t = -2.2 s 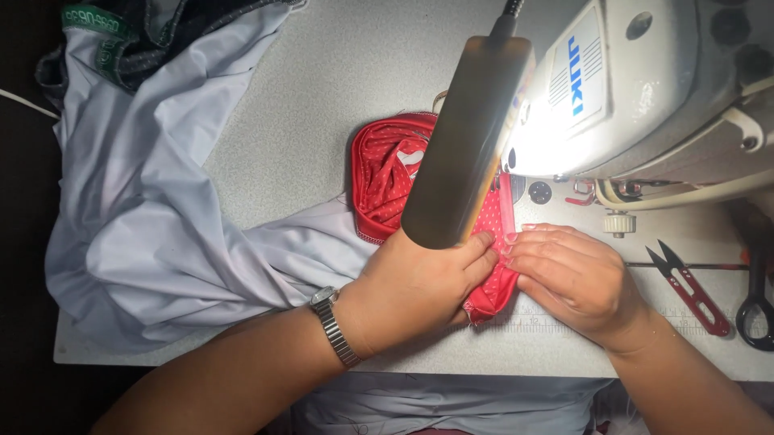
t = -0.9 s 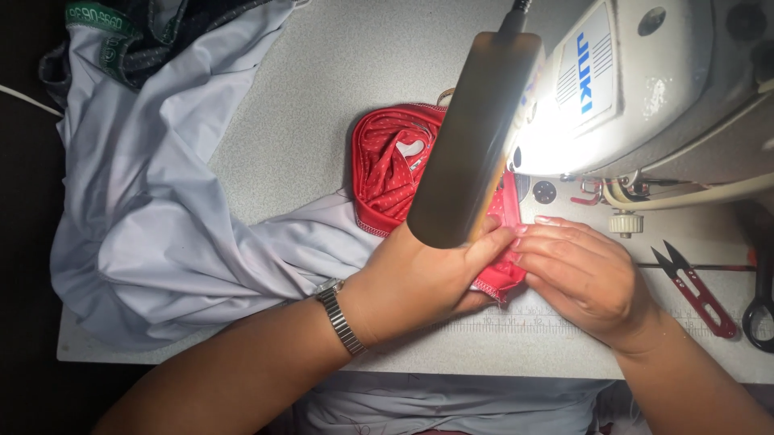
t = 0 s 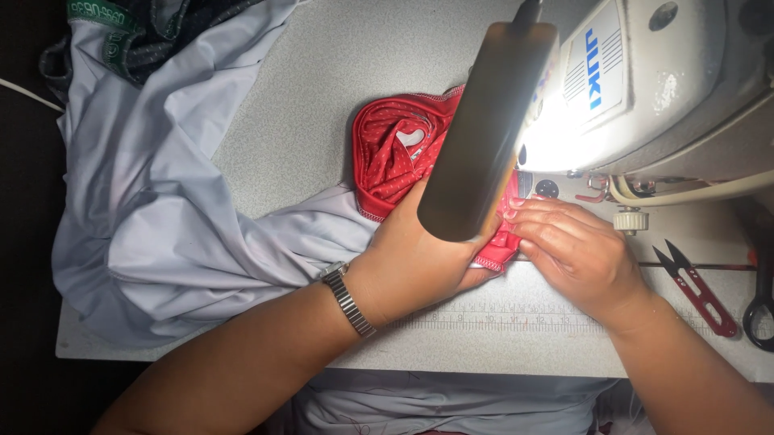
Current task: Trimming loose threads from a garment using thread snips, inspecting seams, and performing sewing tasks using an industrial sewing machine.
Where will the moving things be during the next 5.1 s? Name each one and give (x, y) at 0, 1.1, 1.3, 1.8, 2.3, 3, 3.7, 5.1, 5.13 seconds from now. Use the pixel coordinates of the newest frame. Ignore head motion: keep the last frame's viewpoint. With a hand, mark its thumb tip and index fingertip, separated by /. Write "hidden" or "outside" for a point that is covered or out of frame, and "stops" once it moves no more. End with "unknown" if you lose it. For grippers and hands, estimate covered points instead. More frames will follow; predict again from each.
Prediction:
light grey jersey with red collar: (264, 251) (263, 251) (266, 250) (263, 252) (265, 225) (274, 223) (271, 221) (274, 209) (274, 208)
left hand: (500, 264)/(498, 208) (479, 285)/(497, 233) (479, 273)/(491, 227) (473, 250)/(493, 211) (484, 317)/(478, 245) (489, 310)/(493, 228) (489, 294)/(492, 206) (491, 242)/(508, 200) (491, 241)/(508, 199)
right hand: (514, 236)/(513, 232) (520, 254)/(516, 252) (520, 247)/(514, 242) (513, 231)/(507, 224) (551, 258)/(524, 250) (530, 249)/(518, 244) (520, 236)/(512, 225) (521, 213)/(516, 210) (521, 213)/(516, 210)

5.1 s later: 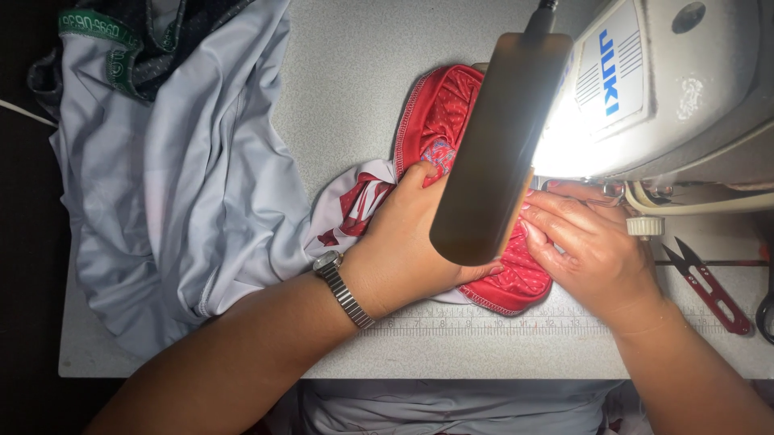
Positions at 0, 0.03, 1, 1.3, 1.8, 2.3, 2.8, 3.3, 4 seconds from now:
light grey jersey with red collar: (276, 220) (276, 219) (275, 218) (274, 220) (280, 241) (286, 130) (276, 133) stops
left hand: (500, 248)/(516, 204) (500, 246)/(517, 203) (492, 212)/(484, 229) (494, 210)/(482, 226) (482, 319)/(469, 259) (478, 222)/(461, 210) (509, 276)/(489, 201) (514, 262)/(515, 164) (520, 267)/(499, 201)
right hand: (530, 217)/(525, 213) (529, 216)/(525, 213) (542, 208)/(524, 194) (542, 208)/(524, 192) (557, 221)/(538, 197) (520, 228)/(512, 209) (530, 220)/(521, 209) (537, 219)/(526, 211) (544, 210)/(534, 207)

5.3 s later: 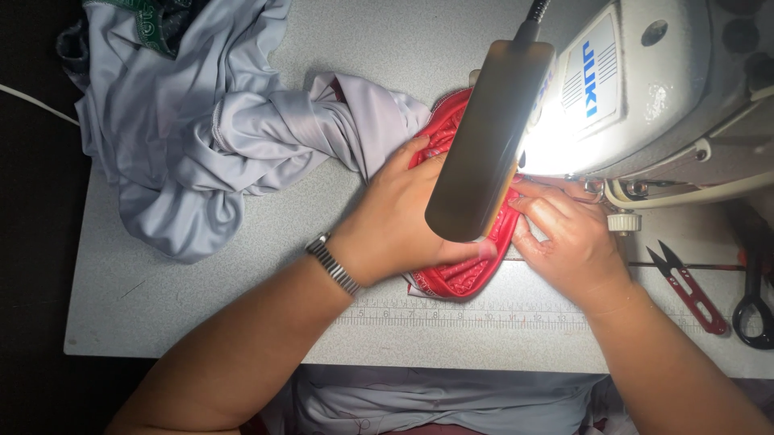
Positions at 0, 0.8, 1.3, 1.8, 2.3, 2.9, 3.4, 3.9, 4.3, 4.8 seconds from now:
left hand: (495, 262)/(487, 194) (498, 285)/(495, 226) (500, 282)/(486, 231) (485, 305)/(492, 254) (506, 307)/(500, 240) (497, 294)/(495, 233) (511, 260)/(506, 270) (485, 277)/(491, 260) (482, 282)/(495, 246) (502, 240)/(500, 251)
right hand: (525, 206)/(516, 207) (510, 248)/(512, 245) (508, 240)/(512, 239) (510, 235)/(503, 229) (516, 273)/(523, 265) (511, 255)/(518, 253) (518, 253)/(519, 247) (514, 267)/(520, 265) (516, 255)/(522, 256) (517, 240)/(517, 234)

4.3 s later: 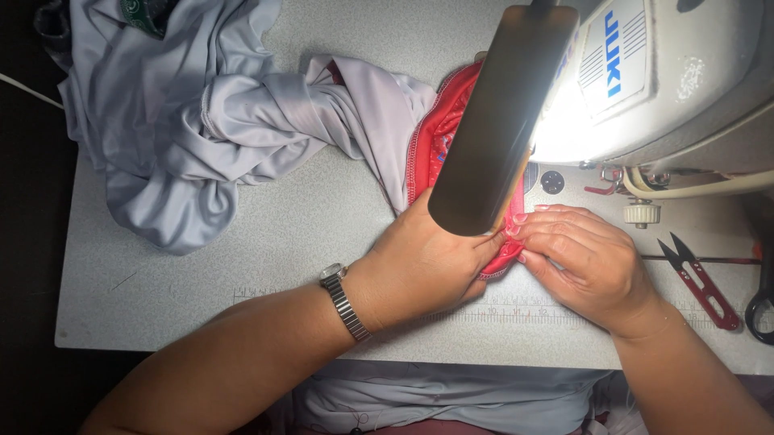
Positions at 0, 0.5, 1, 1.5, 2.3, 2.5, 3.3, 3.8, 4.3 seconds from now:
light grey jersey with red collar: (276, 109) (275, 110) (275, 110) (274, 110) (271, 118) stops
left hand: (484, 272)/(498, 235) (505, 227)/(503, 239) (488, 228)/(498, 232) (484, 277)/(498, 232) (497, 250)/(460, 234) (512, 284)/(525, 260) (504, 271)/(509, 216) (515, 246)/(519, 199) (504, 227)/(497, 242)
right hand: (519, 245)/(526, 246) (521, 228)/(520, 222) (525, 261)/(526, 254) (519, 250)/(522, 246) (522, 222)/(517, 219) (526, 252)/(516, 232) (529, 237)/(520, 237) (530, 216)/(516, 219) (525, 210)/(517, 209)

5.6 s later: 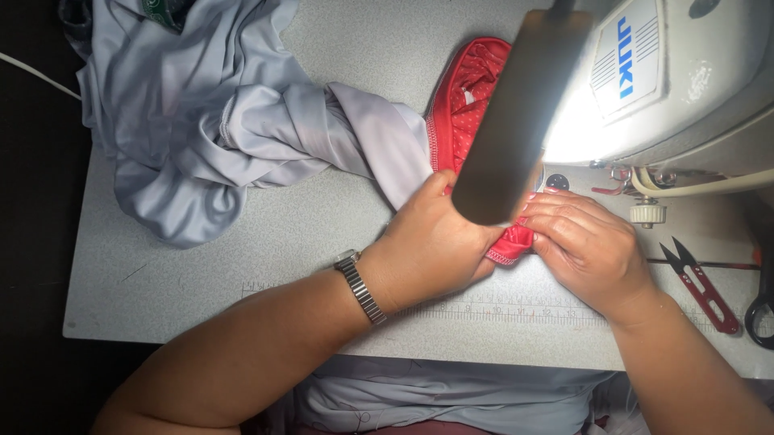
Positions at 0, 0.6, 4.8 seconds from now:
left hand: (504, 236)/(520, 209) (509, 270)/(523, 221) (518, 252)/(514, 192)
right hand: (527, 225)/(523, 225) (531, 251)/(528, 248) unknown

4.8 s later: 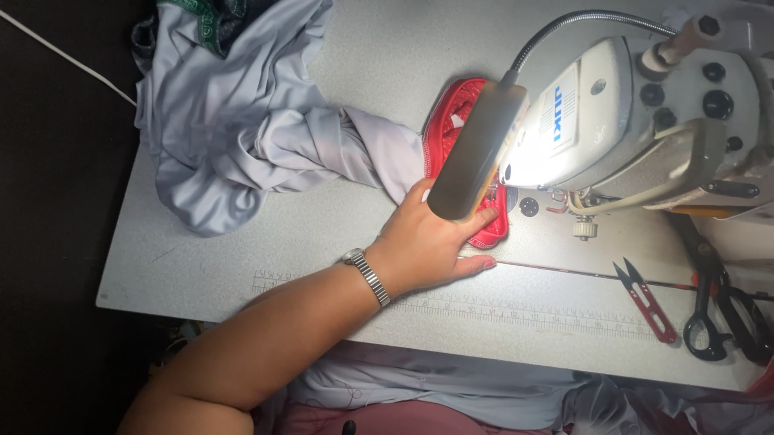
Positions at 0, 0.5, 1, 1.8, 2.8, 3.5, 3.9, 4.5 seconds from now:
light grey jersey with red collar: (308, 139) (307, 134) (260, 206) (255, 213) (251, 220) stops
red thread snips: (647, 302) (647, 302) (647, 302) hidden (428, 310) (415, 316) (437, 291) (445, 354)
left hand: (496, 260)/(495, 210) (464, 223)/(453, 174) (350, 305)/(361, 304) (349, 323)/(354, 298) (368, 295)/(379, 288) (375, 298)/(382, 290) (381, 297)/(376, 280) (383, 342)/(397, 355)

